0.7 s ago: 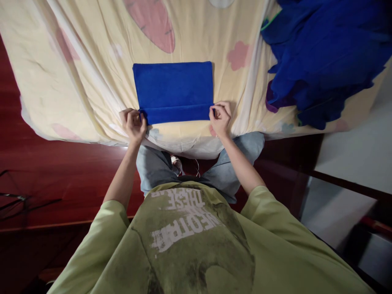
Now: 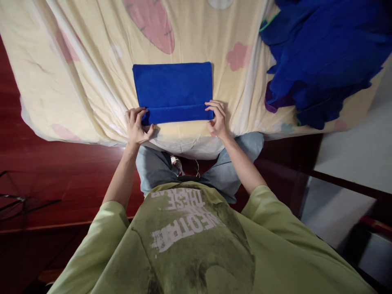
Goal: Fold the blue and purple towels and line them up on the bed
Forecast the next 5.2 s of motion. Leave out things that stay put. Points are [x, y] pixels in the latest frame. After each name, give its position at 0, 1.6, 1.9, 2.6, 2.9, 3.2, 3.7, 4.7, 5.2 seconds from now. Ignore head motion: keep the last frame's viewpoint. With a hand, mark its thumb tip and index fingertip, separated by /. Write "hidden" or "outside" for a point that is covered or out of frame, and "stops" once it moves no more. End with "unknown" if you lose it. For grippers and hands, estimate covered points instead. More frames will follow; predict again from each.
blue towel: [174, 92] [175, 100] [176, 100] [176, 102] [176, 103] [176, 102] [176, 103] [177, 105] [176, 112]
left hand: [156, 124]/[149, 112] [142, 113]/[136, 108] unknown
right hand: [204, 117]/[203, 110] [212, 108]/[212, 102] [211, 107]/[213, 99] [210, 108]/[211, 103] [209, 109]/[211, 104] [208, 109]/[211, 103] [208, 113]/[205, 111] [211, 110]/[210, 106] [211, 108]/[209, 109]

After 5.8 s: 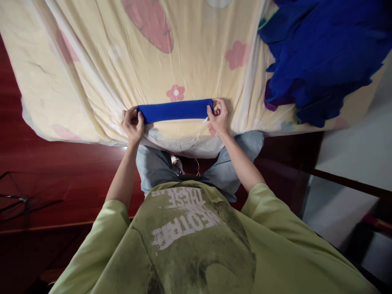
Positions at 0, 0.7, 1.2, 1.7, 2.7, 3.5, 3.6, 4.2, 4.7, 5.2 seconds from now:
blue towel: [175, 110] [178, 111] [159, 101] [13, 88] [22, 94] stops
blue towel: hidden hidden hidden hidden hidden [361, 9] [360, 9] [359, 41] [229, 117] [231, 124]
left hand: [141, 111]/[139, 108] [153, 124]/[152, 110] [123, 122]/[132, 115] [48, 136]/[43, 122] [143, 170]/[148, 165] [169, 173]/[174, 171] [169, 173]/[174, 171] [172, 173]/[173, 166] [173, 165]/[172, 156] [174, 178]/[172, 164]
right hand: [209, 105]/[209, 99] [203, 119]/[199, 109] [197, 90]/[182, 85] outside [278, 130]/[283, 121] [320, 49]/[337, 31] [319, 50]/[335, 32] [230, 121]/[230, 103] [171, 176]/[164, 171] [173, 187]/[165, 176]

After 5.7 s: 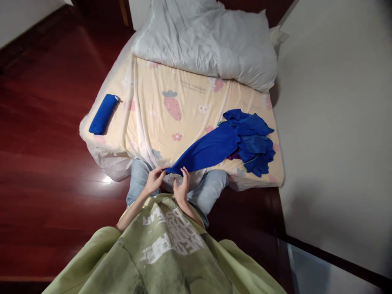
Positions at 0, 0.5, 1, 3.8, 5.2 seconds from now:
blue towel: [207, 149] [200, 157] [199, 158] [160, 147] [180, 107]
left hand: [166, 171]/[170, 168] [160, 165]/[162, 164] [166, 171]/[162, 171] [47, 115]/[39, 110] [74, 58]/[72, 54]
right hand: [177, 178]/[180, 168] [171, 187]/[168, 185] [167, 187]/[163, 187] [244, 152]/[242, 151] [261, 122]/[259, 120]

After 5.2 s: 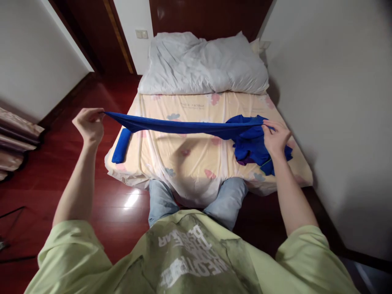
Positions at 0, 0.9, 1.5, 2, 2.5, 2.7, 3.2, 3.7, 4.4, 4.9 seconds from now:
blue towel: [184, 127] [182, 160] [182, 160] [182, 156] [182, 152] stops
left hand: [103, 112]/[101, 109] [138, 172]/[136, 174] [144, 144]/[146, 142] [142, 136]/[141, 136] [145, 135]/[144, 131] [156, 139]/[151, 132] [159, 143]/[146, 134] [155, 162]/[147, 156] [150, 174]/[145, 166] [166, 192]/[168, 190]
right hand: [262, 125]/[261, 123] [233, 170]/[233, 170] [223, 145]/[223, 143] [225, 138]/[226, 138] [220, 134]/[222, 135] [208, 138]/[212, 133] [210, 141]/[219, 136] [207, 158]/[210, 151] [225, 167]/[226, 162] [226, 167]/[230, 162]

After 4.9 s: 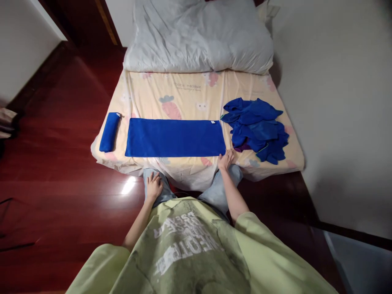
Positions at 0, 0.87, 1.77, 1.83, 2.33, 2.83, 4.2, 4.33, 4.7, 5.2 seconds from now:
blue towel: [175, 138] [175, 138] [176, 137] [176, 138] [177, 139] [176, 139] [179, 135] [182, 134] [189, 126] [195, 92]
left hand: [161, 181]/[163, 179] [161, 180]/[163, 179] [170, 151]/[172, 151] [171, 147]/[173, 147] [178, 122]/[176, 121] [181, 122]/[178, 123] [181, 114]/[180, 118] [183, 110]/[181, 115] [177, 80]/[170, 89] [150, 29]/[146, 43]
right hand: [222, 154]/[226, 149] [181, 158]/[182, 158] [180, 155]/[177, 154] [180, 155]/[177, 154] [178, 156]/[177, 156] [178, 155]/[177, 156] [181, 152]/[180, 156] [186, 151]/[185, 156] [221, 128]/[216, 133] [263, 54]/[257, 81]

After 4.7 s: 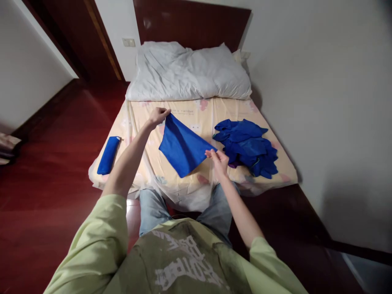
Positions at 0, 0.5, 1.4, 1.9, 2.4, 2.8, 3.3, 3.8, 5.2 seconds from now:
blue towel: [184, 147] [187, 120] [188, 148] [181, 117] [180, 157] [181, 157] [182, 164] stops
left hand: [172, 111]/[166, 117] [150, 80]/[147, 88] [151, 118]/[148, 124] [143, 98]/[144, 104] [163, 172]/[161, 174] [163, 172]/[161, 175] [159, 172]/[158, 174] [165, 148]/[168, 147] [165, 142]/[166, 143]
right hand: [212, 149]/[209, 153] [233, 96]/[234, 113] [225, 122]/[231, 126] [216, 106]/[220, 117] [199, 171]/[203, 175] unknown

